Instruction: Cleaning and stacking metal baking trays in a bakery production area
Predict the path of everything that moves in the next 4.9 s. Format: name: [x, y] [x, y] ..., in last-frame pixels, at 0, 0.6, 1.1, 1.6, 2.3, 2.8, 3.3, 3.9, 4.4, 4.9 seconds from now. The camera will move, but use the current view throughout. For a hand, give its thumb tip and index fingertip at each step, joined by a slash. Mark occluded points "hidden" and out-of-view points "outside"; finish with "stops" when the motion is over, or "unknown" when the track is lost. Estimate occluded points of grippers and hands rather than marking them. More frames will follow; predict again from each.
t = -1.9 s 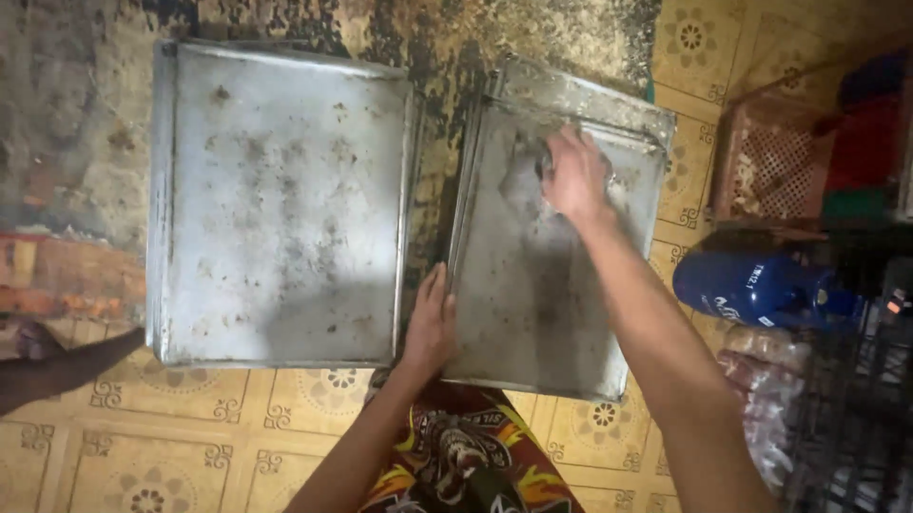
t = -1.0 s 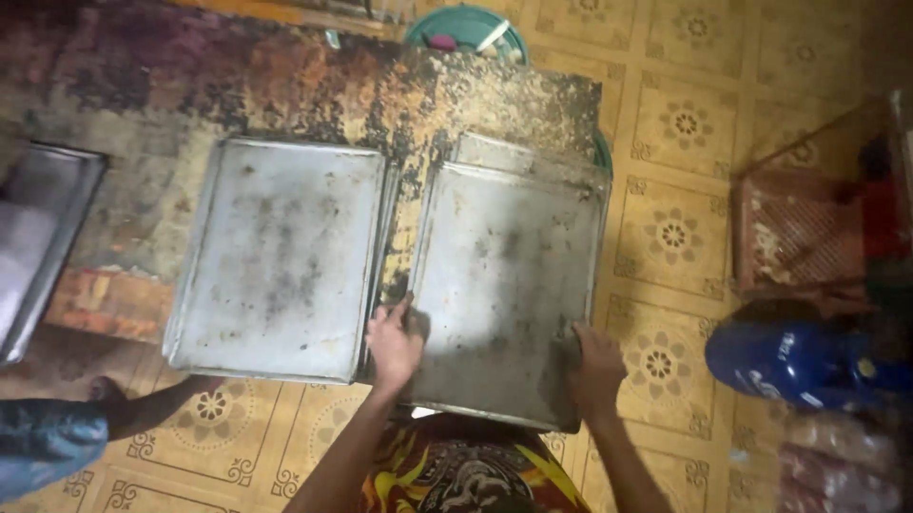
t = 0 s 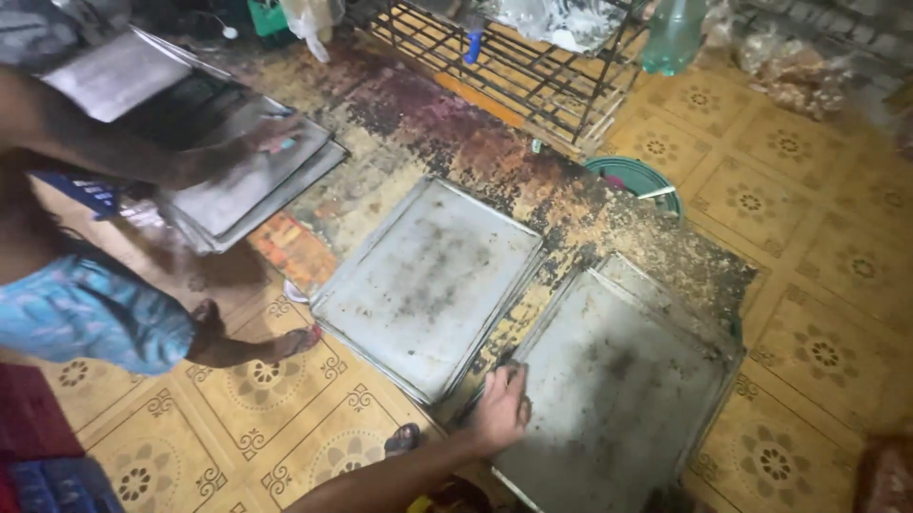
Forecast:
metal scraper: [682, 499] [686, 506] [624, 314] [608, 480] [682, 340] [652, 355] [564, 339] [595, 355] [557, 432] [606, 338]
metal baking tray with dark specks: [613, 399] [601, 412] [610, 327] [425, 286] [420, 278] stops
metal baking tray with rusty spots: hidden hidden [609, 418] [609, 418] [595, 392] [596, 387] [597, 383] [594, 385] [584, 400] [543, 282]
left hand: [525, 403]/[528, 369] [534, 385]/[526, 376] [539, 324]/[550, 307] [395, 279]/[404, 261] [511, 359]/[516, 348] [497, 346]/[504, 338] [491, 338]/[501, 332] [496, 342]/[505, 335] [506, 360]/[502, 357] [441, 293]/[457, 252]
right hand: [660, 452]/[666, 457] [683, 496]/[689, 511] [617, 313]/[632, 308] [597, 509]/[616, 494] [675, 360]/[676, 343] [636, 354]/[650, 332] [550, 354]/[556, 343] [570, 369]/[578, 365] [573, 441]/[565, 418] [602, 344]/[618, 332]

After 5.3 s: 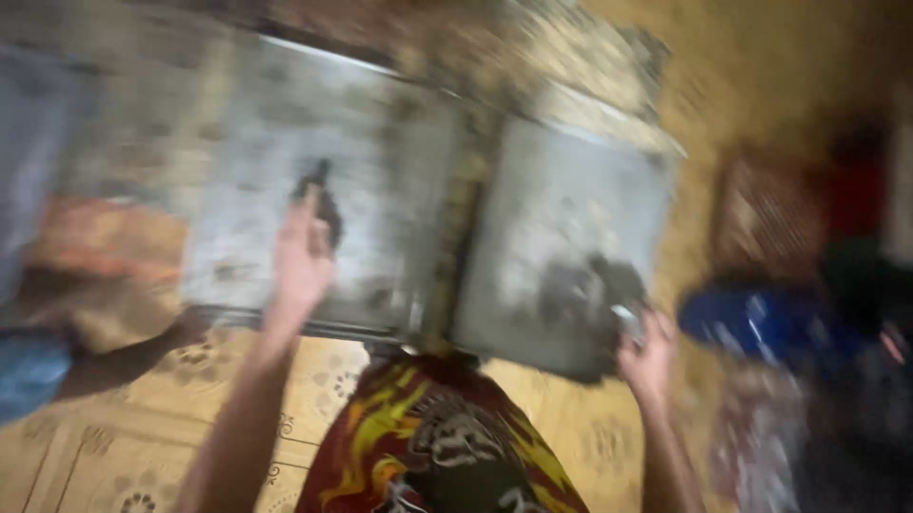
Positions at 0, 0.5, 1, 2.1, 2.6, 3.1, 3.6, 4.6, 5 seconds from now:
metal scraper: [625, 308] [643, 246] [558, 321] [541, 240] [662, 188] [612, 282] [618, 309] [606, 145] [554, 166]
metal baking tray with rusty spots: [331, 185] [306, 186] [306, 186] [306, 186] [306, 186] hidden hidden hidden hidden
metal baking tray with round burn mark: [564, 249] [598, 229] [581, 223] [566, 241] [624, 202] [332, 195] [319, 199] stops
stained metal baking tray: hidden hidden hidden hidden hidden [570, 230] [591, 215] [572, 206] [562, 198]
left hand: [319, 235]/[319, 198] [494, 265]/[488, 248] [484, 258]/[483, 245] [475, 256]/[478, 246] [575, 249]/[574, 220] [219, 226]/[218, 192] [503, 252]/[501, 229] [482, 236]/[483, 222] [473, 229]/[477, 215]
right hand: [623, 337]/[633, 315] [630, 253]/[625, 250] [569, 312]/[558, 306] [539, 254]/[531, 238] [660, 187]/[655, 172] [613, 310]/[625, 289] [608, 322]/[599, 292] [594, 168]/[596, 154] [545, 194]/[545, 176]

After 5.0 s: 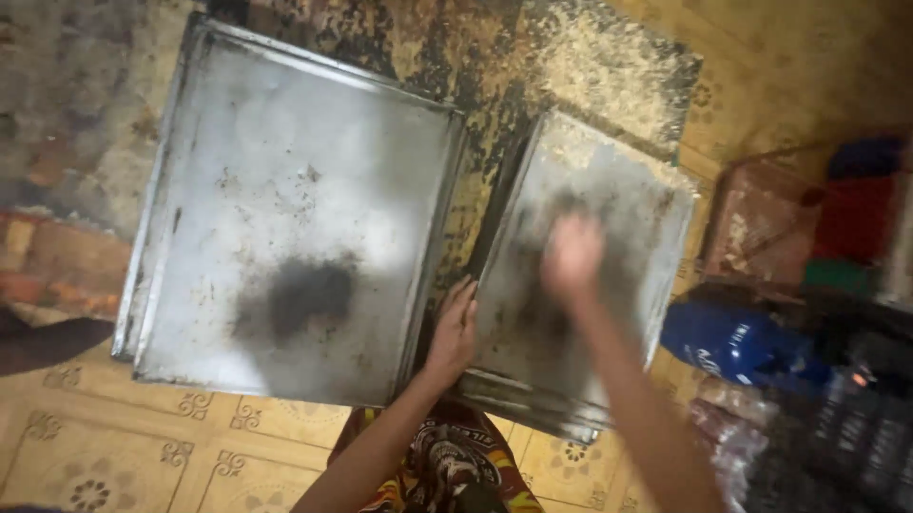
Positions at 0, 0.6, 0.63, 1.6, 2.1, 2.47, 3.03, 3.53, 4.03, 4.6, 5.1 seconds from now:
metal scraper: [571, 225] [639, 383] [664, 378] [611, 419] [689, 217] [582, 363] [517, 365] [553, 327] [672, 379] [607, 383] [582, 438]
stained metal baking tray: [575, 264] [581, 289] [587, 285] [278, 210] stops
metal baking tray with long burn mark: hidden hidden hidden [586, 288] [581, 280] [587, 272] [582, 268] [584, 291] [582, 292] [355, 225] [325, 233]
scorched metal baking tray: hidden hidden hidden hidden hidden hidden hidden hidden hidden [587, 331] [614, 307]
left hand: [472, 303]/[477, 283] [515, 340]/[511, 323] [529, 345]/[521, 323] [484, 350]/[481, 311] [512, 327]/[505, 296] [504, 321]/[499, 290] [481, 309]/[482, 278] [497, 327]/[502, 297] [548, 337]/[537, 316] [210, 281]/[205, 244] [473, 326]/[472, 293]
right hand: [556, 256]/[559, 234] [628, 387]/[620, 372] [654, 376]/[656, 359] [611, 433]/[609, 437] [685, 242]/[689, 222] [590, 386]/[575, 359] [522, 367]/[513, 348] [568, 343]/[559, 320] [677, 390]/[683, 373] [601, 396]/[615, 379] [590, 441]/[582, 433]

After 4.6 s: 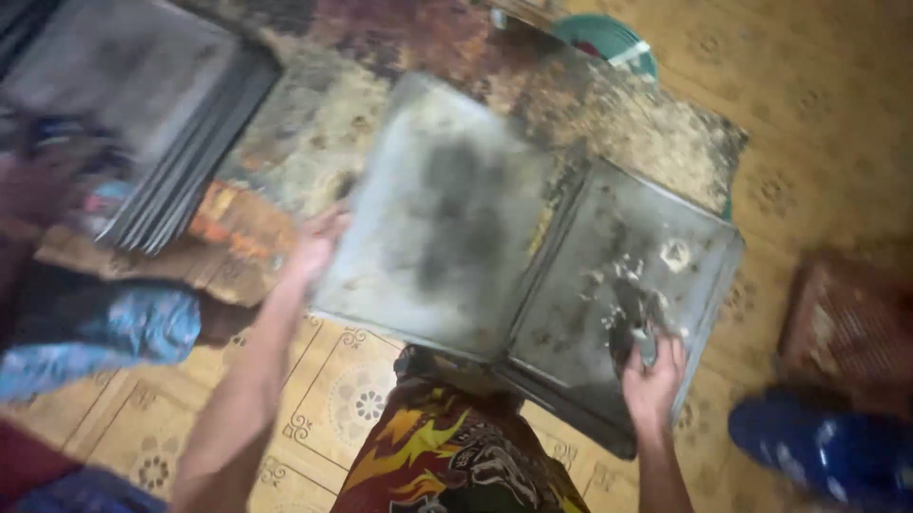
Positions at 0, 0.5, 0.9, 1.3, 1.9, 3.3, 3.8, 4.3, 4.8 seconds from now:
metal scraper: [642, 331] [621, 403] [723, 221] [616, 327] [568, 303] [729, 214] [741, 276] [649, 346] [620, 402]
metal baking tray with long burn mark: [439, 221] [413, 232] [413, 232] [413, 232] [413, 232] [413, 232] [413, 232] hidden hidden
scorched metal baking tray: [625, 285] [646, 268] [678, 271] [644, 243] [613, 234] [657, 282] [677, 277] [421, 226] [454, 223]
left hand: [338, 234]/[340, 208] [528, 300]/[529, 274] [558, 294]/[554, 272] [540, 284]/[540, 266] [528, 272]/[532, 254] [553, 293]/[553, 272] [610, 299]/[609, 279] [341, 228]/[343, 210] [546, 301]/[543, 271]
right hand: [637, 344]/[649, 325] [629, 407]/[621, 397] [708, 250]/[718, 232] [609, 332]/[609, 326] [563, 301]/[557, 296] [711, 232]/[711, 227] [734, 282]/[746, 268] [644, 367]/[656, 346] [632, 394]/[622, 391]

